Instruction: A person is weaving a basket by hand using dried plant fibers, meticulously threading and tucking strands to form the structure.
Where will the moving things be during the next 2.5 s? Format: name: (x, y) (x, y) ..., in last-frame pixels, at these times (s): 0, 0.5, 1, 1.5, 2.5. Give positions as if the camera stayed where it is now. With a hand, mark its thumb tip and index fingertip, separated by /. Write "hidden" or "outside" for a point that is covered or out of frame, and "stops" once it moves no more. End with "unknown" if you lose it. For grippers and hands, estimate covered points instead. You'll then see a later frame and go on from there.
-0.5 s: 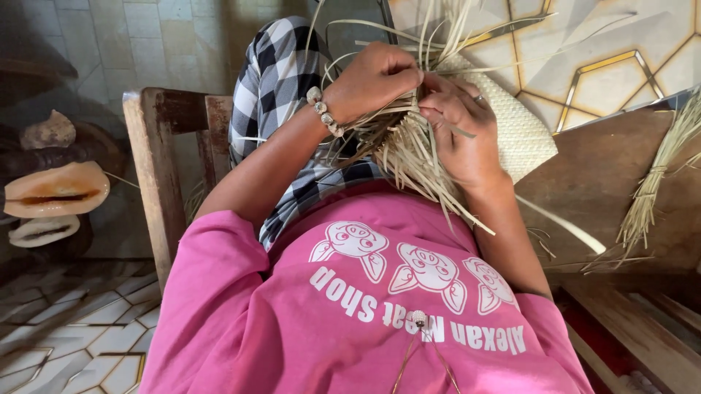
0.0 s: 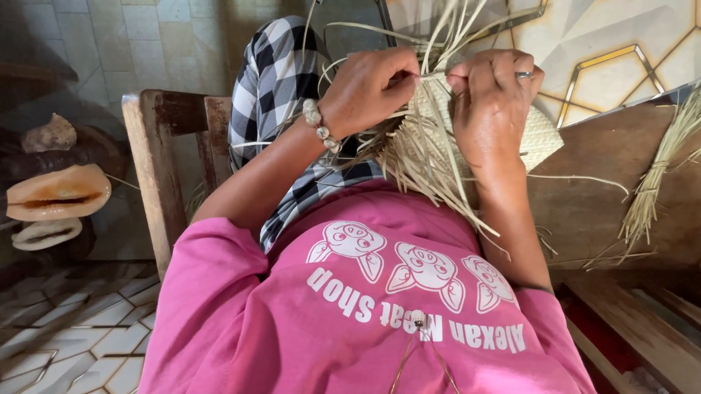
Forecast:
partly woven straw basket: (466, 137) (463, 144) (460, 148) (443, 162) (469, 110)
left hand: (412, 81)/(408, 82) (416, 102)/(415, 102) (418, 107)/(412, 111) (398, 113)/(395, 117) (422, 53)/(429, 51)
right hand: (452, 75)/(455, 70) (458, 107)/(472, 104) (438, 118)/(435, 107) (412, 110)/(409, 111) (437, 44)/(441, 37)

